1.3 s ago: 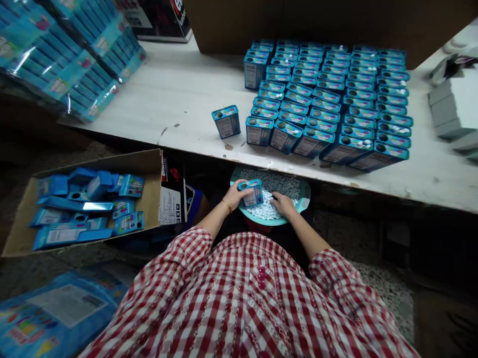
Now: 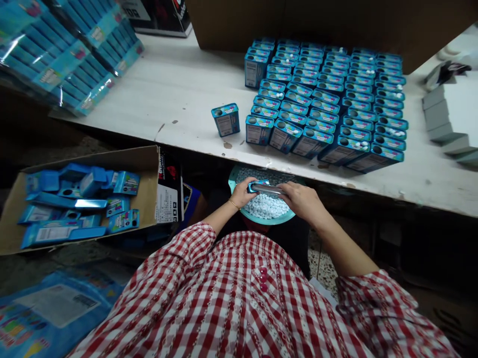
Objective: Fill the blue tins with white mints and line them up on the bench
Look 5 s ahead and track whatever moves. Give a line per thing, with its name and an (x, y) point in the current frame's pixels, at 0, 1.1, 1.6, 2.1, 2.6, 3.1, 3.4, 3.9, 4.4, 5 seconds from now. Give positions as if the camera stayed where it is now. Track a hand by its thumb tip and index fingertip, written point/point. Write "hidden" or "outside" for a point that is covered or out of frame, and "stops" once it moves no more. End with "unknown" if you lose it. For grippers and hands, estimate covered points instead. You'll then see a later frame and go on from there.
metal scoop: (270, 189) (271, 185) (268, 186) (280, 185) (272, 185) (282, 179) (282, 189) (283, 193) (278, 193) (262, 201)
blue mint tin: (258, 187) (246, 181) (253, 184) (249, 186) (245, 185) (234, 162) (229, 136) (237, 108) (250, 88) (250, 88)
blue mint tin: (226, 119) (226, 119) (226, 119) (226, 119) (226, 119) (226, 119) (226, 119) (237, 89) (253, 69) (253, 69)
left hand: (258, 192)/(257, 182) (250, 188)/(246, 178) (254, 190)/(253, 179) (254, 191)/(249, 180) (251, 192)/(246, 180) (240, 167)/(232, 156) (233, 142)/(221, 116) (231, 114)/(238, 96) (243, 104)/(238, 75) (113, 195)/(89, 191)
right hand: (282, 195)/(279, 189) (282, 193)/(278, 186) (277, 190)/(277, 188) (291, 192)/(289, 185) (285, 192)/(282, 184) (295, 191)/(292, 181) (295, 202)/(292, 193) (295, 206)/(292, 198) (291, 205)/(289, 198) (271, 212)/(273, 203)

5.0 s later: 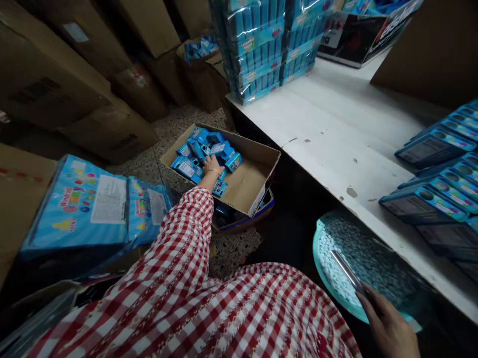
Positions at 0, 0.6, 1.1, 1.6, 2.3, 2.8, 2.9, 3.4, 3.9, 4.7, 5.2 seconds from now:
metal scoop: (348, 272) (339, 268) (333, 265) (346, 272) (375, 294) (364, 282) (355, 272) (348, 262) (372, 270) (378, 273) (397, 282)
blue mint tin: hidden hidden (249, 189) (272, 220) (296, 268) (297, 263) (300, 265) (304, 279) (327, 250) (348, 254) (350, 252)
left hand: (225, 168)/(215, 157) (224, 144)/(220, 145) (251, 188)/(253, 178) (271, 210)/(274, 207) (291, 275)/(297, 260) (294, 282)/(303, 258) (297, 283)/(306, 256) (303, 286)/(310, 272) (331, 240)/(325, 236) (347, 264)/(351, 250) (349, 262)/(353, 247)

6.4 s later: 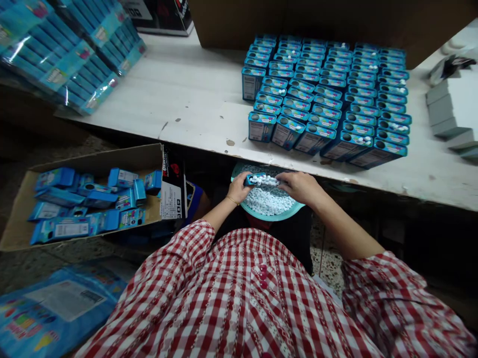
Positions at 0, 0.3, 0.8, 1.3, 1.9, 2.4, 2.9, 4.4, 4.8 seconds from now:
metal scoop: (267, 180) (267, 179) (271, 180) (270, 181) (270, 182) (270, 182) (268, 192) (272, 179) (267, 179)
left hand: (253, 186)/(253, 175) (254, 186)/(255, 176) (254, 186)/(254, 176) (254, 183)/(247, 178) (251, 187)/(251, 176) (252, 188)/(252, 178) (255, 184)/(249, 177) (248, 189)/(245, 179) (249, 189)/(244, 178)

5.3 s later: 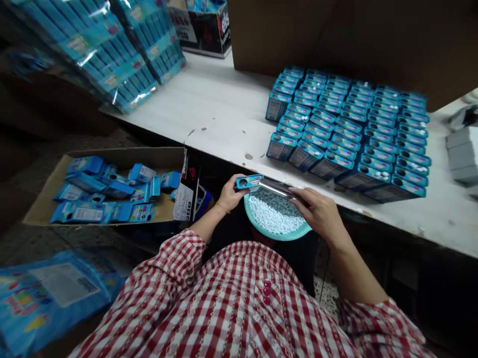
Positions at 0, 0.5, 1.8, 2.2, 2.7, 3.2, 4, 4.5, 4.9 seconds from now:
metal scoop: (276, 188) (299, 204) (278, 217) (275, 212) (292, 216) (275, 206) (282, 200) (281, 200) (285, 214)
blue mint tin: (249, 183) (265, 124) (270, 114) stops
blue mint tin: hidden hidden (163, 181) (146, 176) (225, 236) (246, 204) (260, 199) (262, 199) (256, 193)
left hand: (249, 190)/(245, 178) (265, 126)/(262, 117) (172, 182)/(168, 173) (141, 186)/(132, 175) (218, 244)/(228, 228) (242, 207)/(241, 197) (261, 206)/(262, 195) (262, 206)/(263, 195) (253, 200)/(249, 188)
right hand: (294, 200)/(290, 190) (309, 220)/(307, 209) (283, 228)/(286, 223) (279, 223)/(281, 216) (303, 224)/(301, 219) (273, 209)/(273, 207) (293, 207)/(292, 198) (293, 203)/(292, 201) (291, 219)/(289, 215)

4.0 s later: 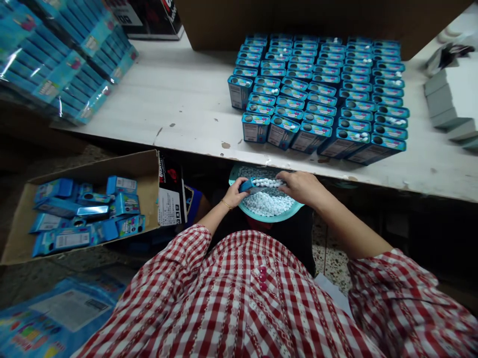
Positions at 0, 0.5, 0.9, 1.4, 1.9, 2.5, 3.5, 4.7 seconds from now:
metal scoop: (267, 182) (266, 183) (275, 195) (268, 186) (261, 181) (262, 191) (262, 181) (265, 183)
blue mint tin: (247, 186) (249, 185) (242, 181) (236, 181) (245, 185) (242, 179) (248, 183) (245, 183)
left hand: (249, 193)/(248, 182) (250, 192)/(249, 182) (241, 188)/(234, 177) (235, 187)/(229, 175) (247, 190)/(247, 178) (239, 187)/(233, 175) (245, 189)/(247, 178) (242, 189)/(241, 178)
right hand: (279, 187)/(277, 178) (277, 184)/(276, 181) (282, 199)/(280, 196) (279, 194)/(277, 188) (272, 185)/(272, 181) (264, 196)/(263, 192) (270, 183)/(271, 183) (275, 188)/(271, 182)

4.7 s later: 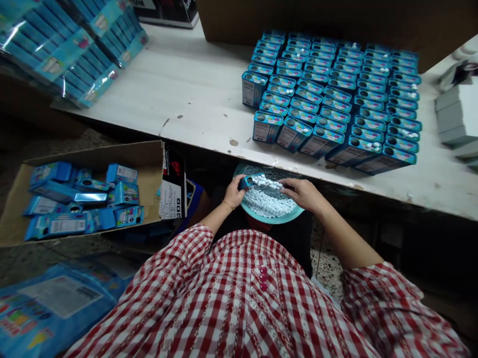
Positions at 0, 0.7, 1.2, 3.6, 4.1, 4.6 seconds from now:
metal scoop: (270, 184) (272, 186) (286, 204) (281, 201) (280, 198) (271, 194)
blue mint tin: (249, 182) (246, 185) (237, 119) (249, 99) stops
blue mint tin: hidden hidden hidden (99, 205) (206, 216) (221, 207)
left hand: (246, 188)/(246, 177) (236, 192)/(243, 181) (236, 128)/(229, 111) (104, 206)/(100, 200) (191, 224)/(200, 203) (221, 212)/(223, 199)
right hand: (281, 190)/(276, 184) (285, 191)/(282, 185) (297, 210)/(293, 205) (287, 210)/(289, 205) (288, 205)/(287, 200) (273, 198)/(273, 195)

